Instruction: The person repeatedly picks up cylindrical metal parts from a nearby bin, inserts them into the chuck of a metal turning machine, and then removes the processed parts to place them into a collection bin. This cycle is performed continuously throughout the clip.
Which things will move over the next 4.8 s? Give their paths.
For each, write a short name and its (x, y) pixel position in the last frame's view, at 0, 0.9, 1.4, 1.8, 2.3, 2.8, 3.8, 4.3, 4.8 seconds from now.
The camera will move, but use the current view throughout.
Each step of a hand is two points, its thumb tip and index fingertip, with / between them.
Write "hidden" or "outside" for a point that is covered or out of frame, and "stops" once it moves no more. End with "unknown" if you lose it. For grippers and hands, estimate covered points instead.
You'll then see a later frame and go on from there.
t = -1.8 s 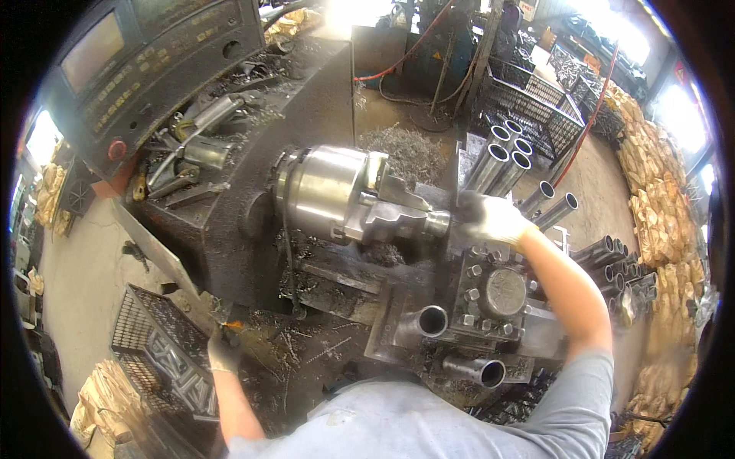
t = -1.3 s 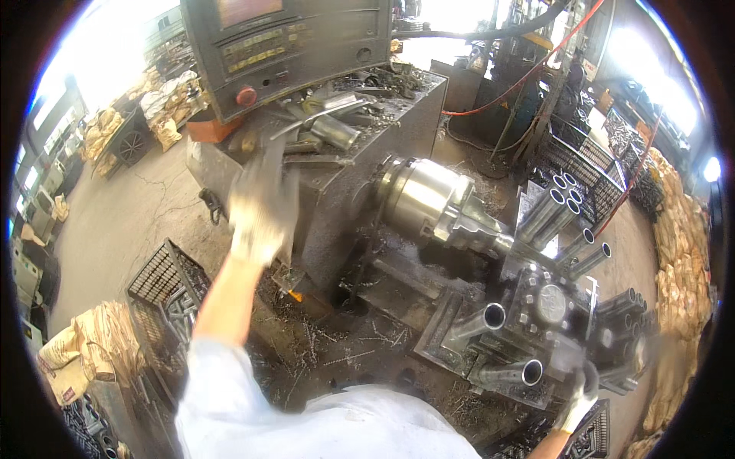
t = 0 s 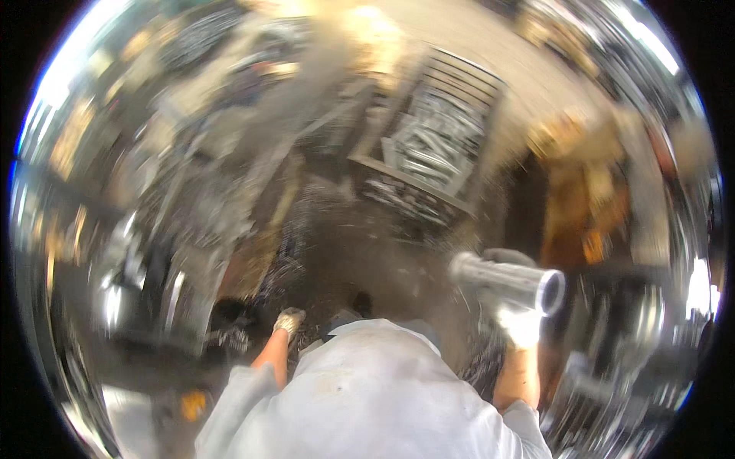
flared steel tube: (508, 282) (204, 202) (204, 202) (204, 202) (204, 202) (204, 202) (197, 257) (175, 310) (110, 207)
flared steel tube: hidden (133, 223) (133, 223) (138, 225) (117, 188) (212, 272) hidden hidden hidden
steel split sleeve half: hidden hidden hidden hidden (129, 179) (229, 265) (192, 264) (173, 268) (118, 197)
steel split sleeve half: hidden hidden hidden hidden hidden hidden (211, 302) (182, 321) hidden
left hand: (304, 312)/(301, 313) (227, 427)/(229, 421) (120, 285)/(93, 277) (109, 275)/(88, 269) (109, 268)/(88, 271) (226, 270)/(220, 260) (181, 289)/(197, 269) (154, 318)/(161, 296) (161, 316)/(162, 309)
right hand: (476, 299)/(495, 259) (207, 148)/(199, 150) (140, 165)/(143, 162) (154, 222)/(153, 221) (140, 167)/(133, 155) (233, 270)/(240, 269) (214, 265)/(193, 256) (178, 271)/(181, 260) (128, 185)/(117, 182)

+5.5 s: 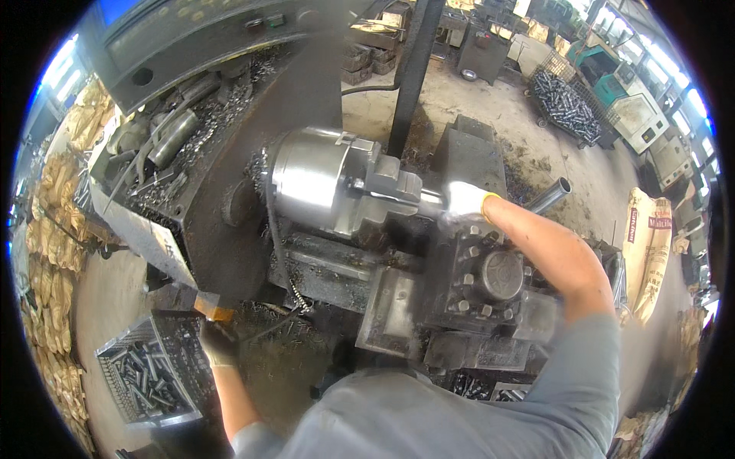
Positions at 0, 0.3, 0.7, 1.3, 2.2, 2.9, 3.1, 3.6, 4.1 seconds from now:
left hand: (205, 317)/(214, 317) (211, 315)/(211, 310) (251, 122)/(228, 76) (309, 374)/(304, 370) outside outside (398, 454)/(400, 449) outside unknown
right hand: (441, 225)/(437, 201) (458, 202)/(461, 170) (453, 353)/(446, 335) (355, 378)/(347, 368) outside unknown

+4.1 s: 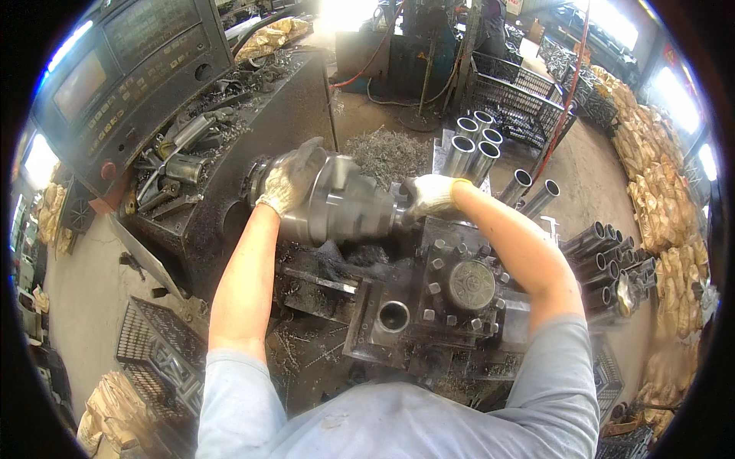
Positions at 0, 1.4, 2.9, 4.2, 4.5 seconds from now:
flared steel tube: (402, 210) (354, 343) (448, 365) stops
flared steel tube: (393, 319) (393, 319) (348, 288) (406, 218) (406, 218)
steel split sleeve half: hidden (360, 353) (354, 312) hidden hidden
left hand: (324, 156)/(318, 141) (350, 328)/(355, 324) (290, 303)/(330, 264) (205, 323)/(209, 323) (153, 195)/(135, 172)
right hand: (410, 221)/(413, 195) (357, 380)/(365, 365) (338, 339)/(367, 299) (474, 221)/(478, 186) (541, 325)/(550, 309)

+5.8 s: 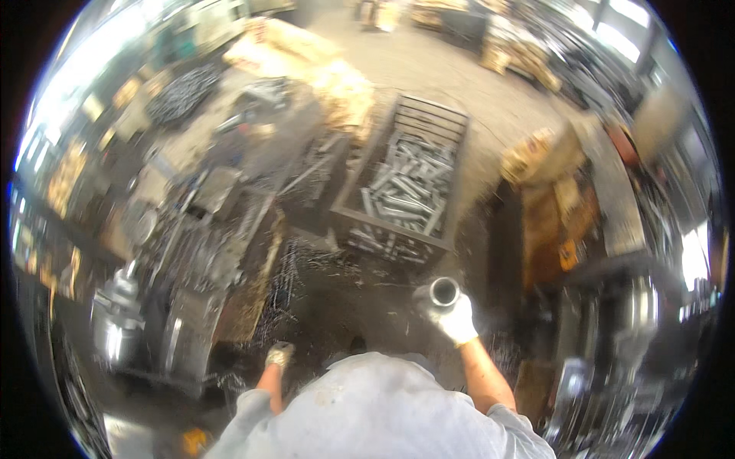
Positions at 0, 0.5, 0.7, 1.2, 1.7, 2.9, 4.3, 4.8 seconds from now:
flared steel tube: (439, 295) (217, 266) (201, 255) (194, 252) stops
flared steel tube: hidden (131, 270) (131, 270) (131, 270) (131, 270) (131, 270) (146, 296) (299, 253)
steel split sleeve half: hidden hidden hidden hidden hidden hidden (146, 292) (208, 311)
left hand: (294, 346)/(292, 346) (268, 431)/(274, 431) outside (223, 448)/(224, 442) (163, 378)/(148, 385) (126, 325)/(95, 315) (143, 300)/(132, 300) (198, 344)/(204, 326)
right hand: (423, 306)/(428, 292) (242, 288)/(232, 272) (222, 273)/(214, 258) (171, 193)/(165, 193) (138, 231)/(135, 231) (146, 216)/(146, 209) (161, 283)/(134, 266) (310, 252)/(307, 244)

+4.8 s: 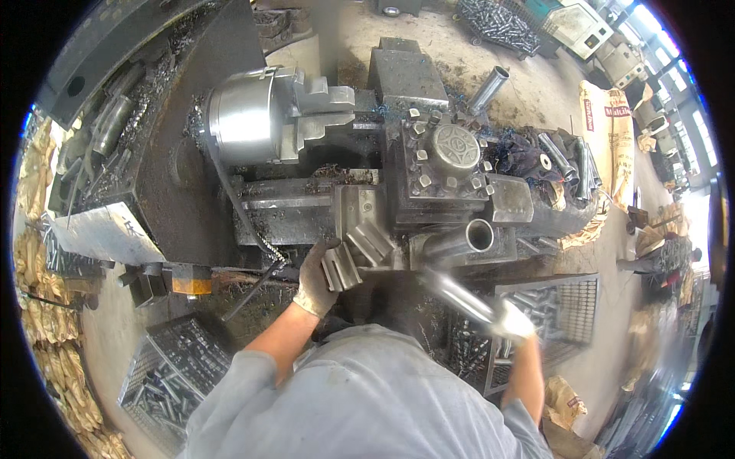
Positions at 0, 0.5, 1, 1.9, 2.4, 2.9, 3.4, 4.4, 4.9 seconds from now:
flared steel tube: (459, 241) (416, 276) (313, 194) (367, 108) (359, 106) (359, 106) hidden hidden hidden
steel split sleeve half: (371, 242) (371, 242) (329, 202) hidden hidden hidden hidden hidden hidden
steel split sleeve half: (340, 267) (348, 291) hidden hidden hidden hidden hidden hidden hidden
left hand: (320, 241)/(346, 240) (333, 249)/(362, 258) (278, 188)/(310, 166) (194, 313)/(200, 305) (182, 302)/(185, 301) (175, 37)/(157, 7) (312, 394)/(304, 392) (426, 452)/(435, 450) (218, 431)/(229, 446)
right hand: (475, 328)/(476, 310) (405, 271)/(408, 241) (317, 233)/(331, 205) (386, 134)/(389, 121) (413, 76)/(420, 72) (466, 176)/(432, 139) (316, 341)/(306, 337) (260, 425)/(258, 422) (213, 355)/(213, 344)

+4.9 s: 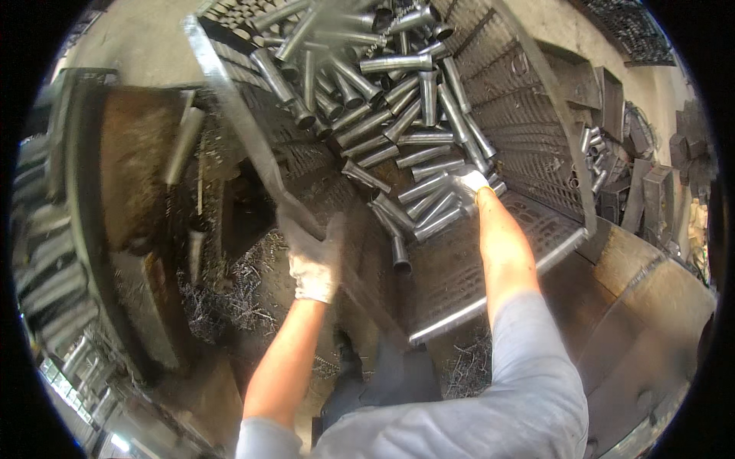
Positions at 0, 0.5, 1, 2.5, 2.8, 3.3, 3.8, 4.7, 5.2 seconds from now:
flared steel tube: hidden hidden hidden (147, 428) (147, 428) (147, 428) (143, 413) outside outside
flared steel tube: hidden hidden (298, 448) outside stops
flared steel tube: hidden hidden (351, 437) outside stops
left hand: (329, 227)/(277, 218) (340, 231)/(278, 220) (301, 383)/(259, 312) (167, 456)/outside (167, 457)/outside (168, 458)/outside (168, 456)/outside outside/(216, 451) outside/(227, 456)
right hand: (444, 180)/(453, 173) (430, 186)/(439, 189) (343, 432)/(342, 433) (131, 387)/(130, 380) (131, 414)/(125, 400) (134, 431)/(124, 420) (145, 409)/(143, 405) outside/(242, 454) outside

